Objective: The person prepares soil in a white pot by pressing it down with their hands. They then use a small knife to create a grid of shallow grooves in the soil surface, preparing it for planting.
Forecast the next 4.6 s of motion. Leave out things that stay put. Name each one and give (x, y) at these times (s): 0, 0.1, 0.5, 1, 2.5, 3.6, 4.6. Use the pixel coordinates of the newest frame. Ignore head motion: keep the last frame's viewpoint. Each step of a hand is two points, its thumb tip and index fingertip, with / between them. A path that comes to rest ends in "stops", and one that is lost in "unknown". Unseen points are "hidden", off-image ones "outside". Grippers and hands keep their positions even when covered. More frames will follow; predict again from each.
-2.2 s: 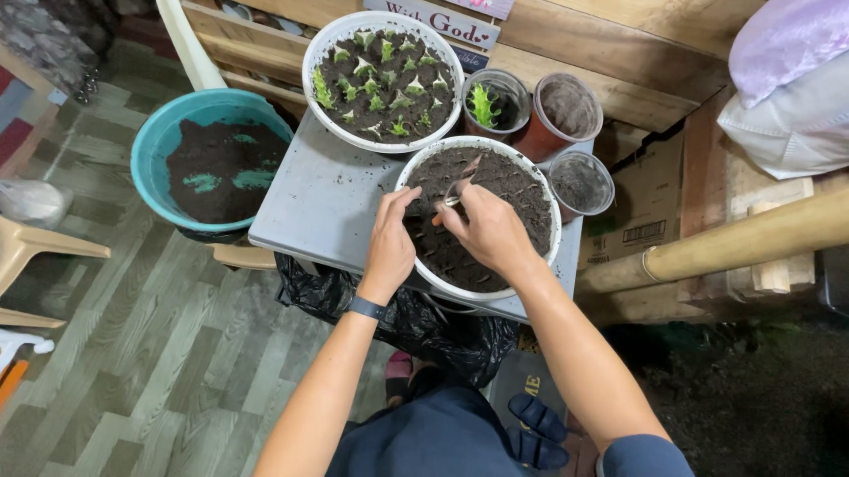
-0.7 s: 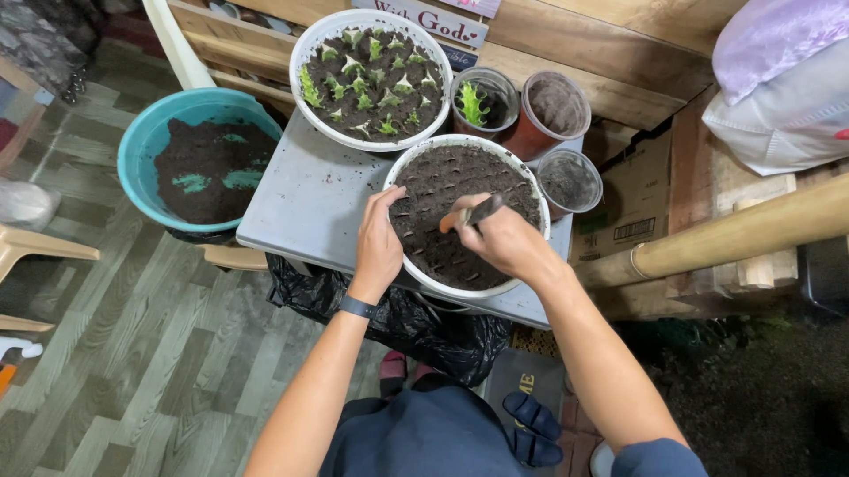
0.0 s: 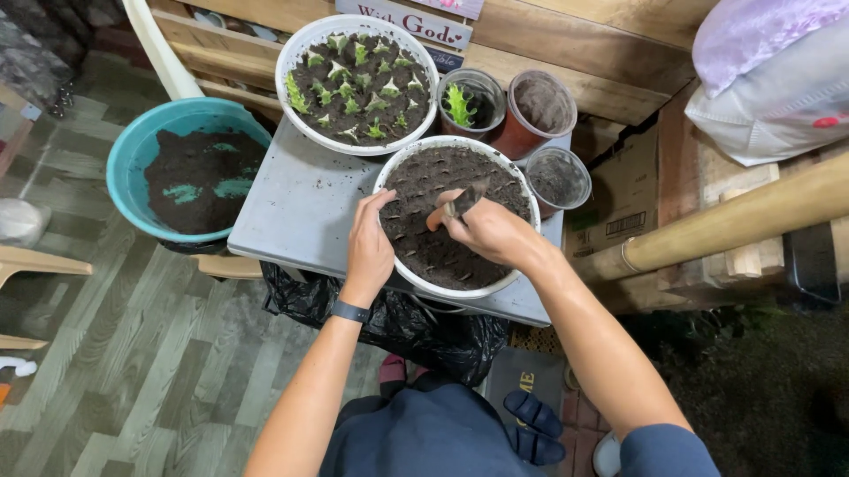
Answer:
small knife with orange handle: (455, 207) (462, 195) (439, 194) (442, 179) (480, 171) (511, 189) (552, 183)
left hand: (374, 223)/(391, 193) (374, 224)/(391, 193) (375, 225)/(392, 193) (374, 225)/(392, 194) (373, 226)/(390, 193) (407, 215)/(414, 183) (407, 216)/(415, 184)
right hand: (449, 215)/(439, 216) (450, 208)/(442, 214) (436, 208)/(449, 193) (425, 200)/(438, 183) (464, 190)/(479, 178) (505, 192)/(502, 190) (527, 191)/(515, 196)

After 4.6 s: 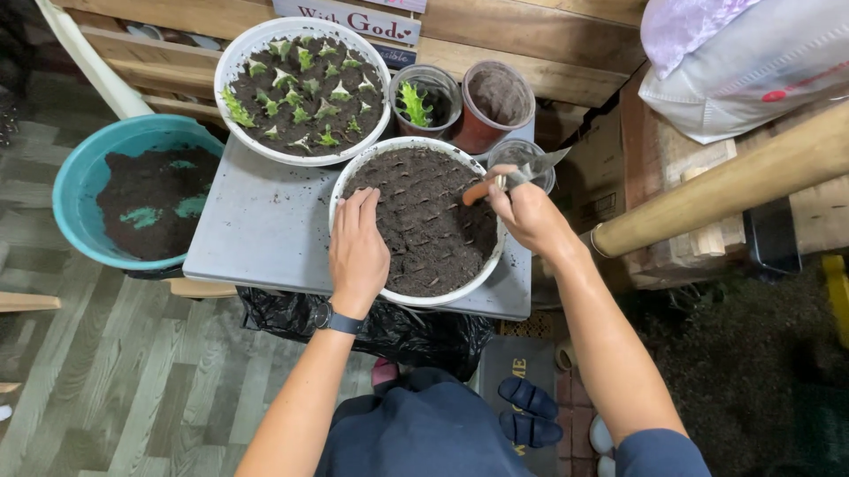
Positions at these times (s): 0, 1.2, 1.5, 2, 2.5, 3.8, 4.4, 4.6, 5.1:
small knife with orange handle: (511, 178) (484, 176) (493, 169) (514, 186) (506, 178) (523, 173) (506, 182) stops
left hand: (369, 225)/(373, 192) (369, 225)/(373, 193) (367, 225)/(372, 193) (368, 226)/(373, 194) (368, 226)/(374, 193) (465, 198)/(463, 201) (464, 201)/(462, 202) (462, 202)/(461, 203) (465, 201)/(469, 196)
right hand: (487, 189)/(476, 194) (477, 179)/(481, 169) (485, 175)/(491, 164) (506, 184)/(496, 200) (494, 186)/(492, 189) (514, 184)/(511, 180) (496, 194)/(502, 182) (492, 193)/(504, 181) (504, 189)/(515, 175)

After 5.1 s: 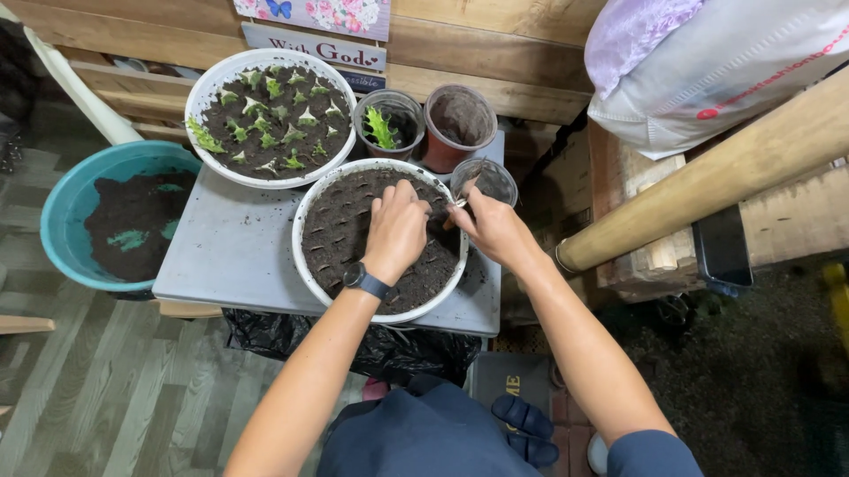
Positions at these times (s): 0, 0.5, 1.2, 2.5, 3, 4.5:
small knife with orange handle: (460, 201) (453, 208) (423, 212) (364, 234) (358, 234) (318, 253)
left hand: (421, 219)/(426, 215) (345, 225)/(347, 207) (324, 236)/(335, 214) (310, 234)/(324, 212) (301, 242)/(313, 218) (303, 268)/(307, 237)
right hand: (453, 208)/(464, 194) (441, 213)/(452, 207) (410, 221)/(425, 212) (356, 245)/(372, 234) (346, 249)/(358, 236) (312, 267)/(324, 252)

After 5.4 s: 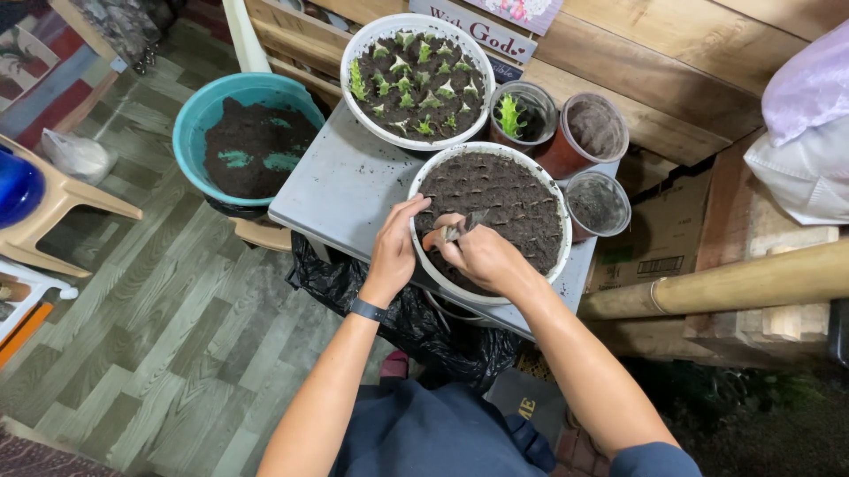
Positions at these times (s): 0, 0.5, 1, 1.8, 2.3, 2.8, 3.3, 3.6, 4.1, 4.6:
small knife with orange handle: (455, 229) (472, 208) (462, 217) (437, 217) (473, 231) (455, 251) (452, 247) (453, 259) (499, 236) (502, 244)
left hand: (404, 231)/(428, 200) (406, 231)/(427, 201) (407, 232)/(429, 201) (411, 230)/(427, 200) (404, 225)/(426, 201) (420, 260)/(427, 249) (416, 259)/(426, 251) (415, 262)/(428, 249) (427, 258)/(428, 248) (436, 256)/(433, 250)
right hand: (443, 243)/(436, 236) (458, 218)/(456, 213) (451, 225)/(447, 217) (426, 230)/(444, 222) (451, 240)/(466, 234) (443, 255)/(459, 252) (440, 254)/(458, 254) (443, 262)/(460, 253) (477, 243)/(487, 236) (474, 246)/(478, 237)

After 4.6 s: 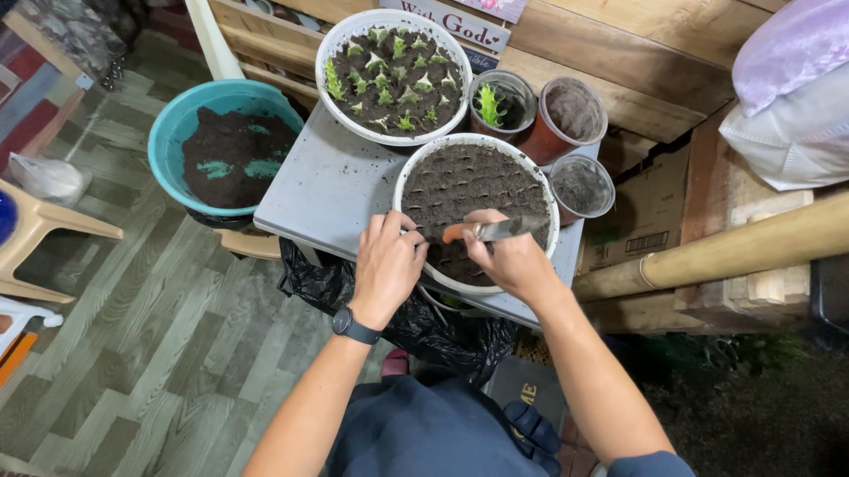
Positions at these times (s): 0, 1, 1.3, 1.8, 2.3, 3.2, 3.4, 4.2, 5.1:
small knife with orange handle: (488, 231) (456, 225) (459, 217) (457, 232) (454, 229) (476, 226) (474, 228) (504, 231) (485, 224)
left hand: (424, 249)/(420, 243) (421, 245)/(417, 240) (420, 244)/(417, 242) (419, 244)/(418, 242) (419, 244)/(416, 242) (430, 246)/(436, 236) (428, 247)/(436, 236) (445, 248)/(445, 238) (437, 247)/(441, 236)
right hand: (461, 235)/(463, 226) (445, 236)/(436, 232) (447, 228)/(446, 224) (440, 241)/(450, 227) (437, 237)/(464, 240) (454, 234)/(472, 237) (459, 233)/(472, 229) (485, 232)/(489, 221) (474, 229)/(466, 228)

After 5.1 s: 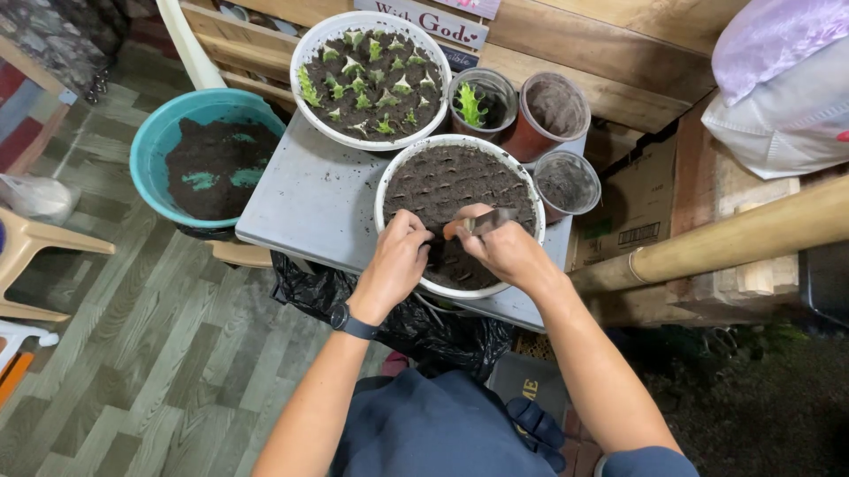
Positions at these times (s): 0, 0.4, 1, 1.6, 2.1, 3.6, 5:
small knife with orange handle: (472, 225) (466, 225) (466, 192) (434, 219) (440, 214) (495, 231) (517, 247)
left hand: (426, 251)/(429, 240) (420, 245)/(427, 235) (409, 237)/(412, 229) (405, 235)/(403, 226) (406, 235)/(404, 227) (437, 243)/(442, 232) (444, 245)/(454, 229)
right hand: (462, 232)/(454, 231) (457, 228)/(450, 228) (447, 207)/(464, 198) (420, 228)/(440, 223) (426, 223)/(444, 221) (476, 235)/(486, 226) (493, 239)/(494, 226)

